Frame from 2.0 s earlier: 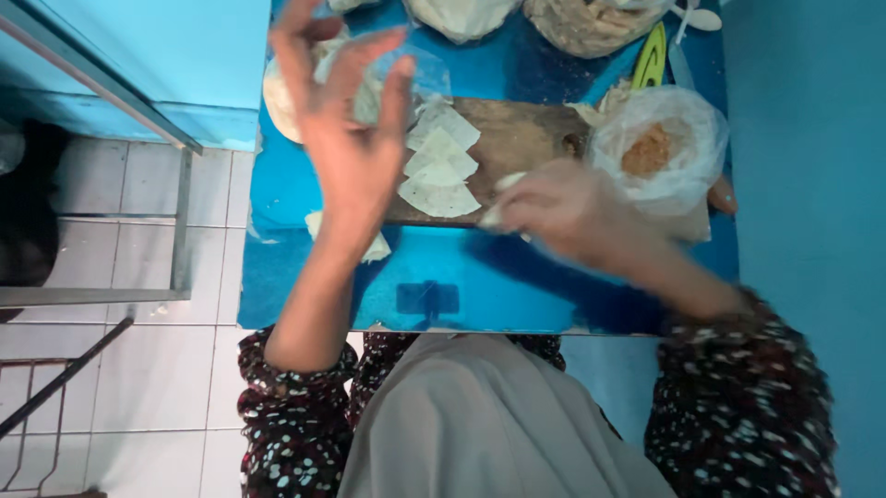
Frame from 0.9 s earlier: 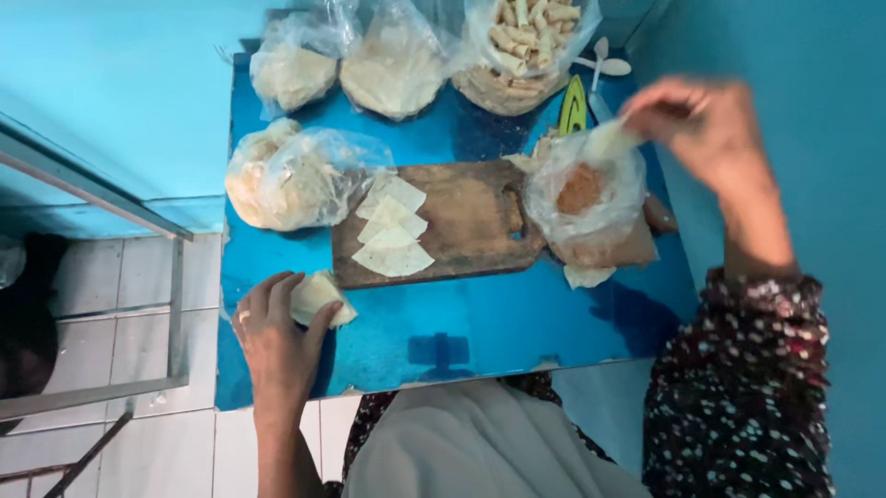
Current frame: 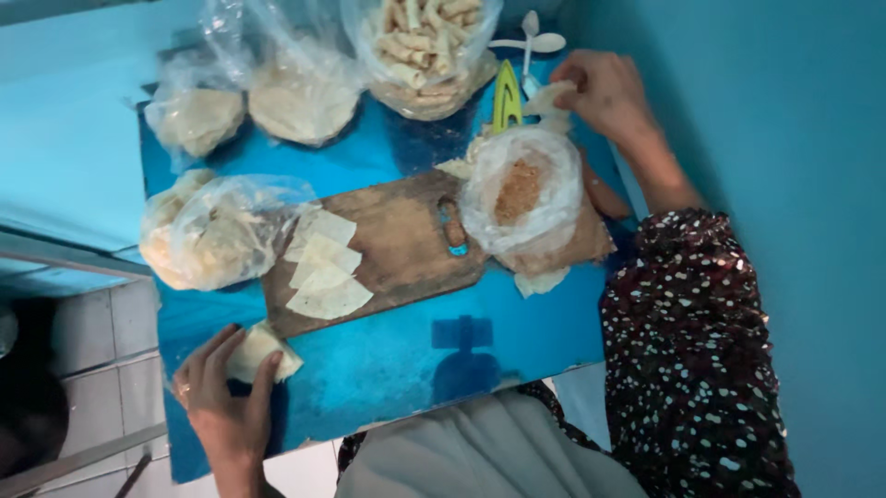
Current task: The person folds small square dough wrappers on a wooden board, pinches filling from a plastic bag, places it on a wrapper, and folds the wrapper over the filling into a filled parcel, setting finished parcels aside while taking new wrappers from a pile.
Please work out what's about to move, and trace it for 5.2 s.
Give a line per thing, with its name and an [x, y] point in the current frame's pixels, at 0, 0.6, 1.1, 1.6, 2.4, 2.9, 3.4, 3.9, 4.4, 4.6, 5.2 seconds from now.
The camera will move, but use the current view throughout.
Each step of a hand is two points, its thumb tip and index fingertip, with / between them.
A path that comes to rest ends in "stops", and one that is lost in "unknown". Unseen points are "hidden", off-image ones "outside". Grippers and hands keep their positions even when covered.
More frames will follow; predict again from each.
stack of dough wrappers: [262, 354] [265, 360] [271, 364] [292, 367] [253, 368] [199, 387] stops
torn wrapper scrap: [550, 98] [556, 126] [556, 126] hidden hidden hidden hidden hidden hidden hidden hidden
torn wrapper scrap: [540, 281] [540, 281] [531, 288] [595, 297] stops
left hand: [277, 356]/[241, 332] [283, 362]/[241, 340] [290, 362]/[257, 336] [310, 355]/[287, 325] [268, 356]/[247, 335] [294, 283]/[285, 253] [305, 294]/[297, 276] [297, 290]/[287, 272] [316, 292]/[305, 286] [317, 301]/[308, 290] [304, 299]/[297, 290]
right hand: [551, 100]/[552, 72] [610, 247]/[601, 237] [566, 309]/[549, 286] [477, 310]/[471, 281] [380, 256]/[355, 231] [380, 186]/[343, 188] [542, 173]/[541, 151] [538, 166]/[545, 136] [341, 285]/[340, 263] [344, 302]/[329, 291] [371, 278]/[356, 249]

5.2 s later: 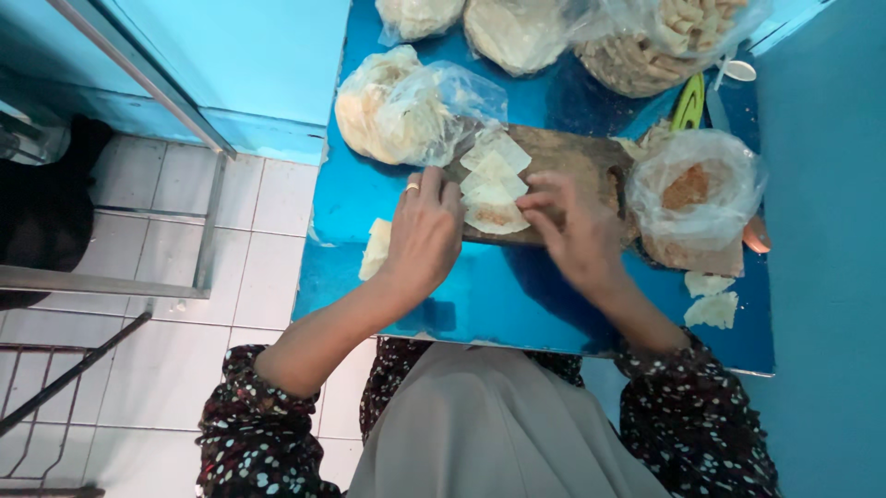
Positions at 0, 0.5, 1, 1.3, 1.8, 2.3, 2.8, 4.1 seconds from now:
left hand: [451, 213]/[451, 202] [454, 208]/[447, 198] [458, 217]/[455, 207] [447, 214]/[448, 202] [466, 218]/[470, 205] [470, 228]/[482, 210] [470, 223]/[467, 217] [479, 202]/[474, 201]
right hand: [526, 217]/[531, 186] [521, 230]/[522, 204] [521, 228]/[520, 207] [522, 225]/[523, 206] [520, 221]/[521, 202] [500, 226]/[508, 202] [493, 230]/[505, 196] [496, 217]/[501, 201]

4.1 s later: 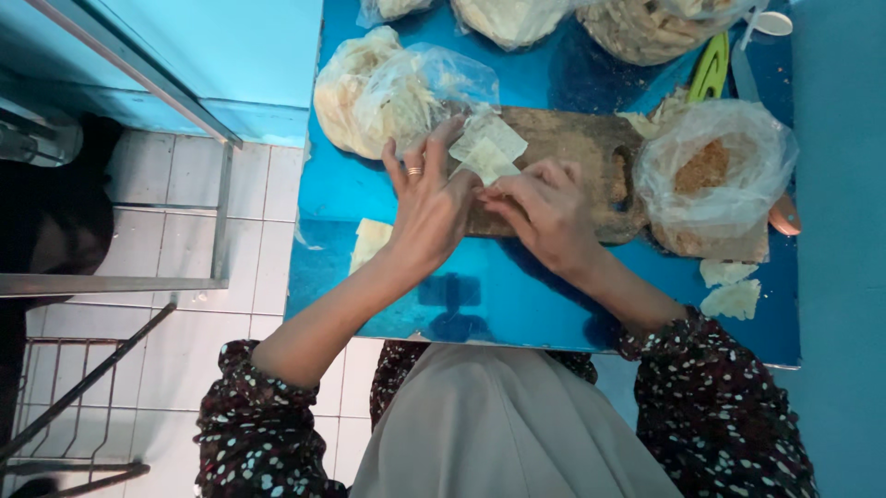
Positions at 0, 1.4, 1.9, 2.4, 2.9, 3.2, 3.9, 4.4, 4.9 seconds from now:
fan-shaped dough wrapper: [480, 191] [483, 184] [481, 185] [726, 5] hidden hidden hidden hidden hidden
left hand: [474, 190]/[469, 188] [472, 184]/[469, 134] [471, 183]/[463, 168] [476, 198]/[468, 188] [477, 201]/[479, 183] [479, 210]/[483, 194] [460, 179]/[447, 157] [459, 178]/[445, 162] [456, 177]/[452, 168]
right hand: [493, 205]/[496, 189] [488, 153]/[490, 139] [486, 177]/[479, 137] [746, 19]/outside outside [696, 167]/[718, 123] [604, 155]/[634, 88] [487, 197]/[475, 166] [606, 139]/[612, 93]

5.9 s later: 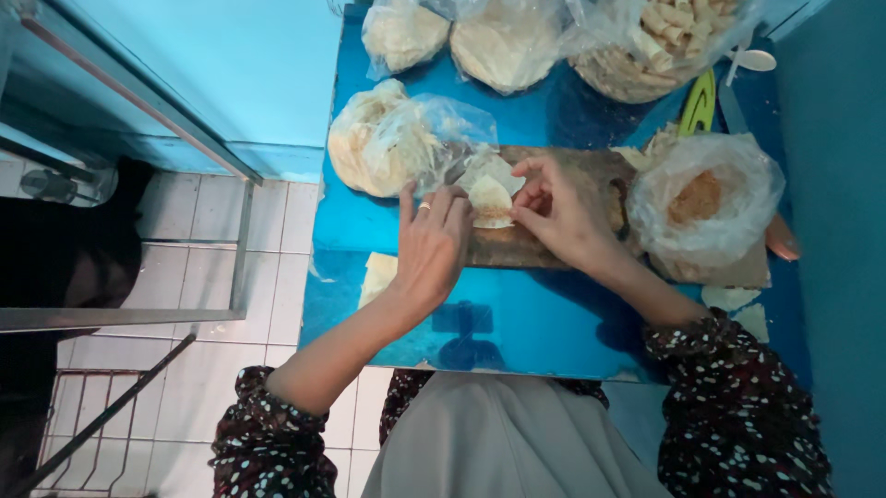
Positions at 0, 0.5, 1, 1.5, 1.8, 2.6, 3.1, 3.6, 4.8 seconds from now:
right hand: [514, 211]/[519, 173] [510, 215]/[519, 176] [504, 214]/[510, 178] [497, 215]/[496, 186] [494, 204]/[496, 181] [487, 200]/[494, 182] [488, 211]/[493, 194] [488, 212]/[494, 198] [491, 217]/[494, 203]

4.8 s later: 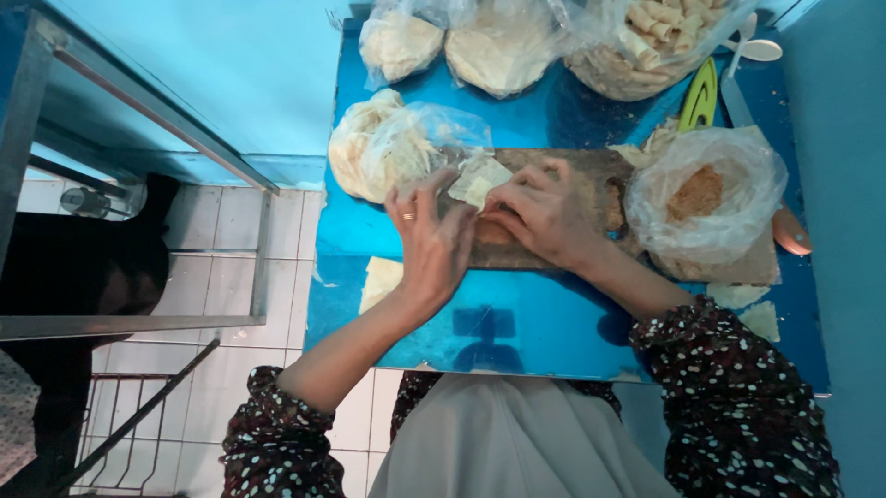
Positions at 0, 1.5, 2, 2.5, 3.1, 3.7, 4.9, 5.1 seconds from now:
fan-shaped dough wrapper: [480, 205] [483, 197] [476, 192] [476, 189] [489, 191] [479, 195] [479, 192] [471, 186]
left hand: [471, 221]/[472, 210] [472, 218]/[473, 195] [478, 204]/[470, 194] [472, 199]/[466, 185] [460, 217]/[469, 197] [465, 203]/[469, 192] [466, 185]/[466, 161] [457, 171]/[458, 148]
right hand: [490, 219]/[492, 206] [490, 202]/[500, 184] [485, 196]/[490, 182] [485, 203]/[487, 182] [506, 193]/[503, 163] [484, 196]/[489, 172] [483, 180]/[485, 166] [483, 165]/[476, 155]

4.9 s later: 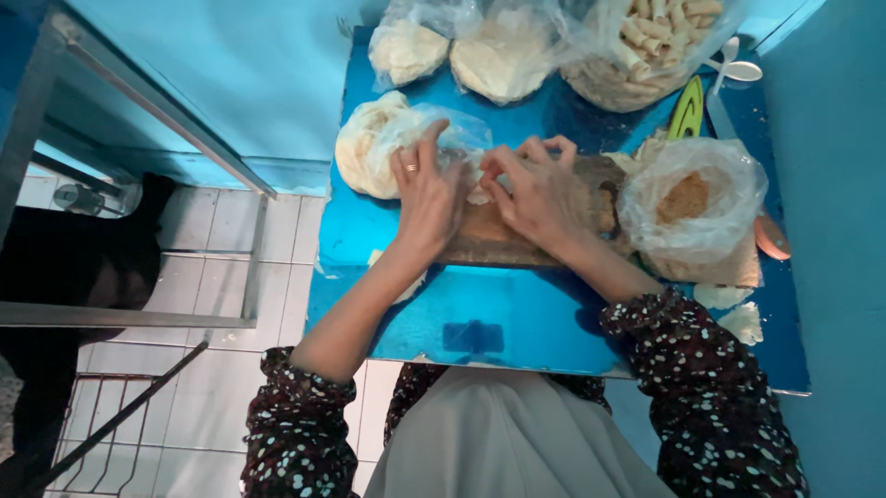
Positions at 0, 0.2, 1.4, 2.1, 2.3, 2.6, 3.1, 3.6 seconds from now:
fan-shaped dough wrapper: [479, 192] [471, 187] [542, 212] [503, 247] [505, 246] [512, 245] [519, 246] [518, 250]
wooden-handled knife: [771, 235] [771, 235] [771, 235] [771, 235] [765, 232] [775, 208] [669, 288] [572, 309]
left hand: [467, 186]/[466, 163] [458, 172]/[460, 150] [513, 230]/[517, 206] [487, 260]/[492, 244] [497, 258]/[496, 238] [510, 256]/[509, 244] [509, 273]/[518, 245] [509, 275]/[517, 247]
right hand: [483, 181]/[485, 167] [483, 167]/[477, 157] [554, 202]/[548, 167] [802, 222]/[840, 193] [765, 225]/[778, 197] [801, 233]/[835, 192] [700, 343]/[715, 313] [597, 356]/[611, 318]

